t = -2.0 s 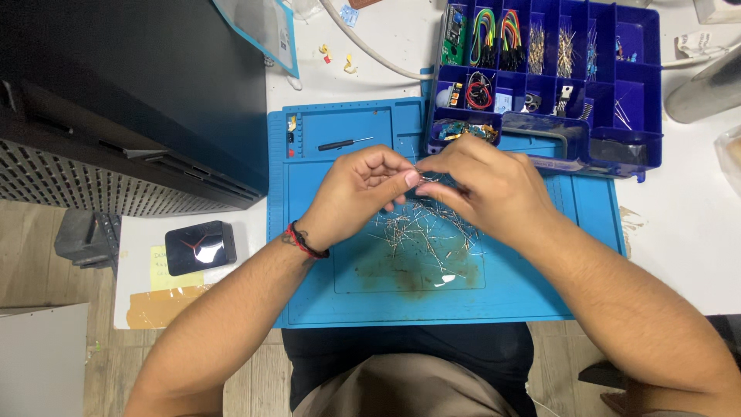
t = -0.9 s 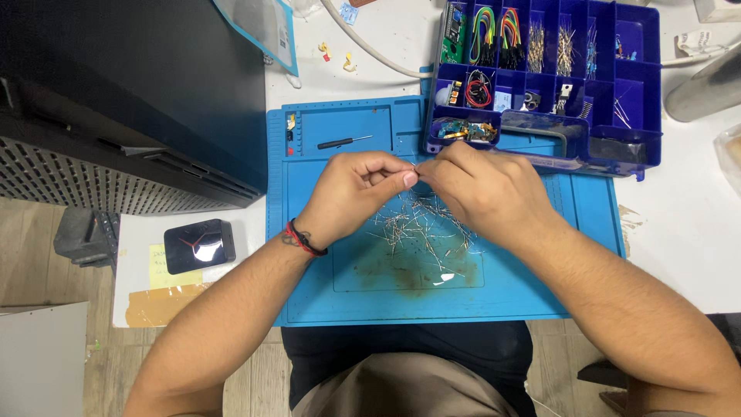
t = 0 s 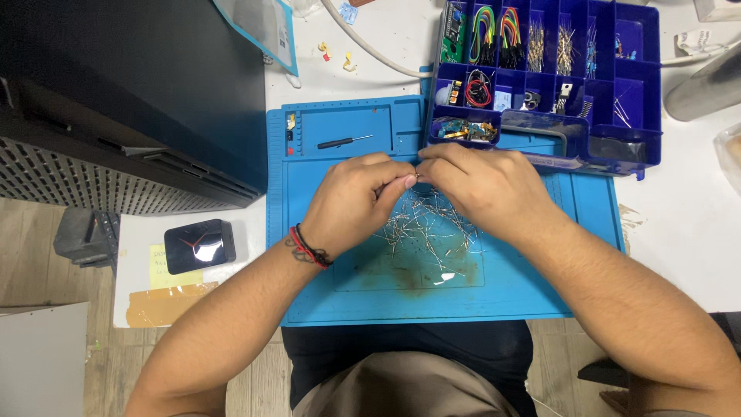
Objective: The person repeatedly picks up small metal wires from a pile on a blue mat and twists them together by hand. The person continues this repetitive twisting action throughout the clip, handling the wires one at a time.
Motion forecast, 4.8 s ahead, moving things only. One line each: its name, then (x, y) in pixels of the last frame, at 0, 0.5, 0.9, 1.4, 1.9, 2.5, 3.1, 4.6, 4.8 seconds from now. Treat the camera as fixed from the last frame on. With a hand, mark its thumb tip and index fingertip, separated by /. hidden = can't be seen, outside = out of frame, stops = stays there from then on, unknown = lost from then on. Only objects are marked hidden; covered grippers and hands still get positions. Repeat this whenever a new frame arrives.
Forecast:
small bundle of wire-lead components: (416, 174) (416, 175) (417, 171) (413, 171) (418, 174) (416, 176) (413, 179) (500, 71) (565, 31)
left hand: (405, 177)/(420, 171) (410, 181)/(417, 176) (406, 181)/(418, 167) (414, 181)/(422, 160) (413, 180)/(414, 167) (405, 180)/(413, 171) (407, 187)/(402, 169) (411, 166)/(405, 130) (416, 172)/(413, 149)
right hand: (425, 170)/(432, 174) (426, 170)/(436, 181) (433, 162)/(435, 171) (430, 156)/(435, 167) (426, 167)/(423, 170) (427, 166)/(422, 169) (422, 171)/(423, 174) (519, 75)/(520, 73) (571, 46)/(574, 40)

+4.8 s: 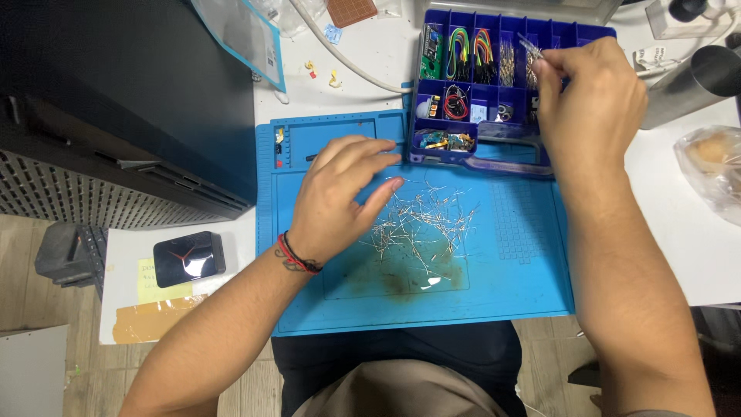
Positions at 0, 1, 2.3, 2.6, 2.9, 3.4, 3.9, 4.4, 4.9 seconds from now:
tangled bunch of thin metal wires: (415, 220) (415, 220) (415, 220) (415, 220) (415, 220) (392, 226) (380, 221) (378, 223) (396, 197)
left hand: (400, 181)/(397, 159) (406, 221)/(405, 181) (365, 199)/(381, 190) (342, 230)/(365, 202) (355, 234)/(361, 226) (370, 223)/(377, 213) (358, 211)/(374, 202) (356, 217)/(375, 209) (395, 219)/(417, 176)
right hand: (539, 63)/(541, 58) (475, 225)/(493, 232) (456, 244)/(462, 236) (470, 231)/(463, 222) (457, 220)/(443, 211) (407, 250)/(413, 219) (396, 245)/(389, 216) (397, 237)/(404, 229) (412, 202)/(414, 197)

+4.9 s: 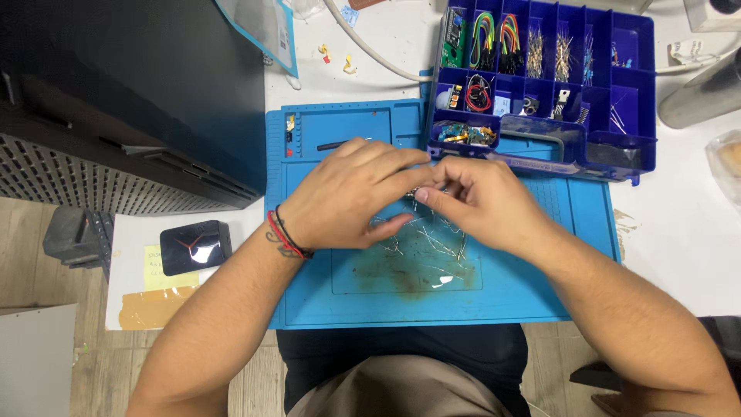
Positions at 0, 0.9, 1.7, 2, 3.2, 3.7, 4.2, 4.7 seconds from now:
tangled bunch of thin metal wires: (417, 195) (416, 182) (413, 185) (413, 184) (415, 188) (412, 186) (409, 189) (398, 197)
left hand: (408, 214)/(434, 170) (406, 186)/(408, 179) (410, 192)/(415, 190) (413, 189)/(415, 188) (407, 190)/(415, 195) (407, 187)/(413, 193) (412, 196)/(409, 197) (406, 198)/(404, 202)
right hand: (426, 196)/(428, 192) (424, 191)/(419, 162) (420, 189)/(420, 176) (420, 197)/(418, 175) (430, 184)/(424, 184) (423, 182)/(420, 178) (433, 180)/(437, 190) (466, 161)/(466, 176)

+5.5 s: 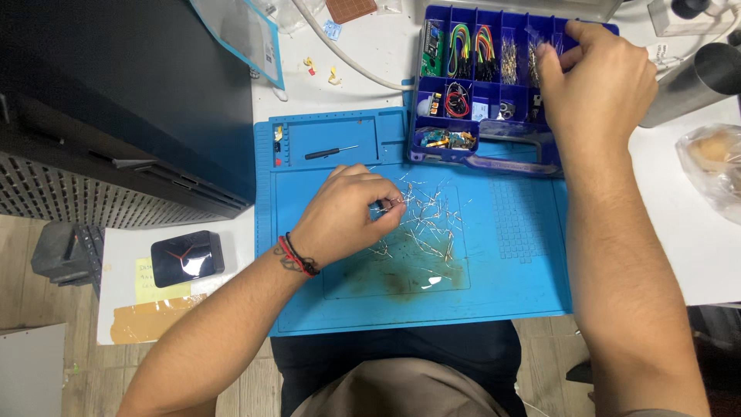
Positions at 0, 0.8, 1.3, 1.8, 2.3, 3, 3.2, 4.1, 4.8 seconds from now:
tangled bunch of thin metal wires: (389, 204) (395, 172) (399, 173) (399, 173) (399, 175) (390, 168) (374, 162) (399, 175) (395, 179)
left hand: (401, 210)/(397, 212) (397, 176)/(401, 170) (397, 180)/(411, 165) (396, 179)/(403, 152) (384, 181)/(396, 178) (379, 177)/(389, 173) (375, 167)/(383, 151) (390, 177)/(399, 170) (393, 183)/(403, 182)
right hand: (545, 47)/(568, 24) (398, 179)/(400, 165) (408, 167)/(401, 167) (409, 172)/(413, 174) (425, 163)/(420, 173) (435, 158)/(430, 168) (432, 161)/(431, 170) (409, 173)/(407, 174) (407, 176)/(399, 169)

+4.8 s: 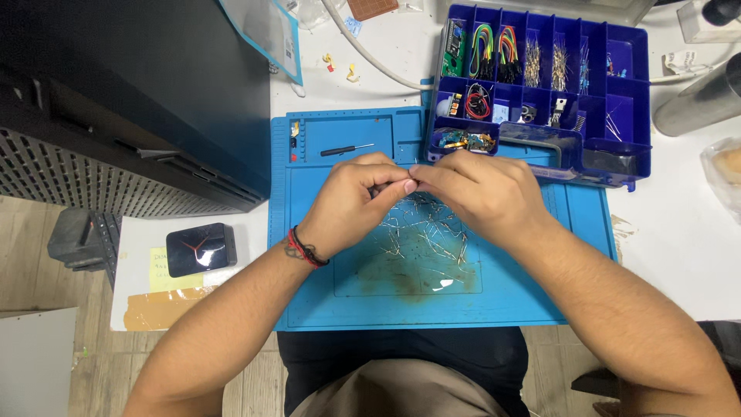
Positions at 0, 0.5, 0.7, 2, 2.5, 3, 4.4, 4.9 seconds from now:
tangled bunch of thin metal wires: (412, 177) (416, 179) (418, 181) (410, 192) (417, 190) (420, 180) (407, 168) (410, 181)
left hand: (410, 181)/(419, 180) (411, 183)/(419, 173) (410, 183)/(416, 179) (405, 195)/(408, 191) (410, 195)/(415, 193) (414, 185)/(421, 180) (400, 172)/(404, 169) (405, 185)/(409, 179)
right hand: (425, 175)/(417, 168) (430, 168)/(432, 173) (425, 172)/(429, 179) (443, 238)/(450, 207) (436, 203)/(435, 204) (421, 184)/(426, 194) (439, 222)/(453, 192) (428, 207)/(433, 209)

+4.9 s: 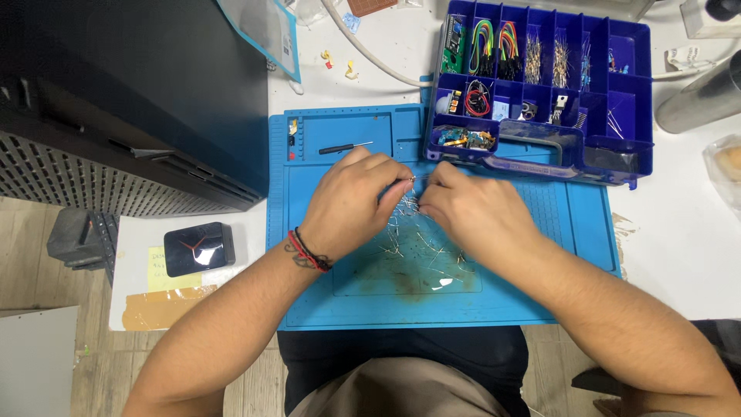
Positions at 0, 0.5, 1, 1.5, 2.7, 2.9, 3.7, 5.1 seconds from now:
left hand: (404, 184)/(408, 178) (411, 183)/(412, 183) (410, 187)/(413, 188) (410, 190)/(416, 190) (401, 182)/(416, 172) (407, 192)/(419, 186) (410, 193)/(420, 200) (395, 167)/(408, 158)
right hand: (428, 206)/(433, 208) (423, 189)/(433, 194) (426, 185)/(429, 191) (425, 181)/(421, 179) (426, 174)/(428, 181) (429, 172)/(438, 183) (427, 180)/(429, 179) (538, 49)/(560, 25)

